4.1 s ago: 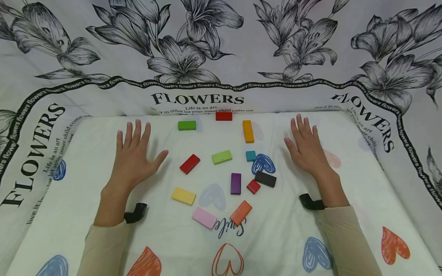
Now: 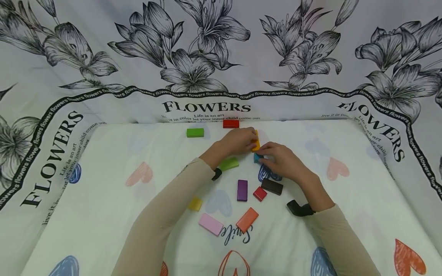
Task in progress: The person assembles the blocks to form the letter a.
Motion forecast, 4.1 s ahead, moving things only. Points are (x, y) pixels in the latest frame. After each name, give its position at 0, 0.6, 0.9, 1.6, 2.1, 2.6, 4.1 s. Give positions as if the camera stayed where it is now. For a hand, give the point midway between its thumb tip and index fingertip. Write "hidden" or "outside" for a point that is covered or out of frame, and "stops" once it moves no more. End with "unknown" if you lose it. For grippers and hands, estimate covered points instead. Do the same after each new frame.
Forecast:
left hand: (252, 145) (252, 147) (252, 147) (252, 147) (252, 147) (253, 146) (244, 131)
right hand: (253, 160) (251, 160) (252, 159) (252, 159) (252, 159) (254, 157) (250, 152)

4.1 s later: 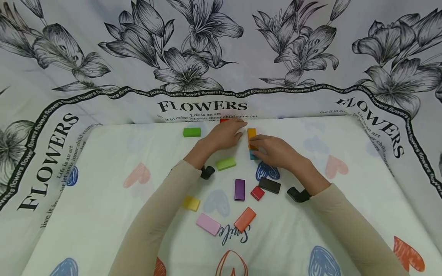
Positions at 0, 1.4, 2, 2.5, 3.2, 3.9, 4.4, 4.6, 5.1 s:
red rectangular block: (225, 120) (233, 124) (233, 124) (233, 126) (240, 130) (243, 130) (243, 131) (244, 131) (239, 131)
left hand: (241, 129) (231, 125) (227, 125) (228, 126) (234, 130) (239, 131) (239, 132) (239, 131) (221, 130)

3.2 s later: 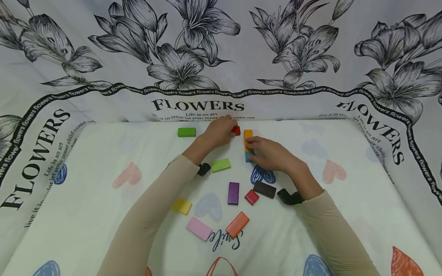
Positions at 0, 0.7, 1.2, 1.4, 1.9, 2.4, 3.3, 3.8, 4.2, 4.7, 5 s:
green rectangular block: (186, 132) (186, 132) (186, 132) (186, 132) (186, 132) (188, 132) (190, 132) (190, 133) (196, 134) (211, 135) (215, 133)
left hand: (230, 131) (235, 132) (236, 133) (236, 133) (216, 131) (200, 135) (187, 133) (187, 133) (193, 134) (208, 135) (213, 133)

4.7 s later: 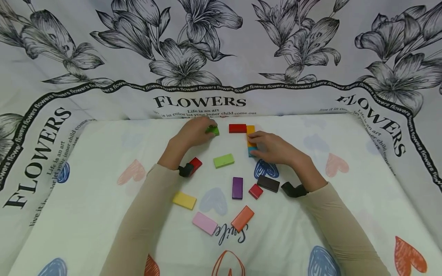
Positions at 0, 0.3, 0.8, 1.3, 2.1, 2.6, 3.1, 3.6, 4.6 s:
green rectangular block: (213, 131) (218, 129) stops
left hand: (210, 131) (215, 130) (219, 129) (219, 129) (221, 130) (221, 126) (216, 134) (218, 148) (225, 161)

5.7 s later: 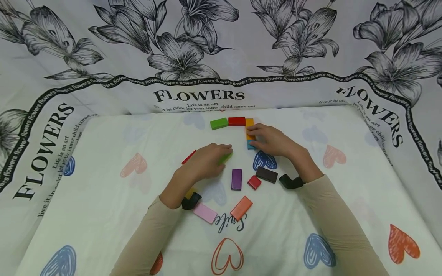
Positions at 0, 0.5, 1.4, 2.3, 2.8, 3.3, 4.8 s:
lime green rectangular block: (226, 158) (225, 158) (252, 160) (254, 157) stops
left hand: (225, 159) (222, 160) (250, 163) (250, 162) (249, 162) (248, 161) (267, 180)

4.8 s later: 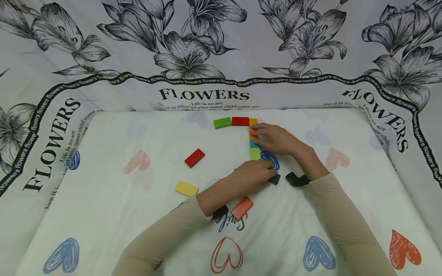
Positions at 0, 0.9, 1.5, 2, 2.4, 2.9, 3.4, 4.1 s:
black rectangular block: (274, 179) (273, 180) (258, 171) (249, 163) (238, 157) (234, 158) (234, 158) (235, 146)
left hand: (269, 181) (269, 181) (254, 173) (246, 166) (236, 159) (227, 159) (226, 159) (227, 148)

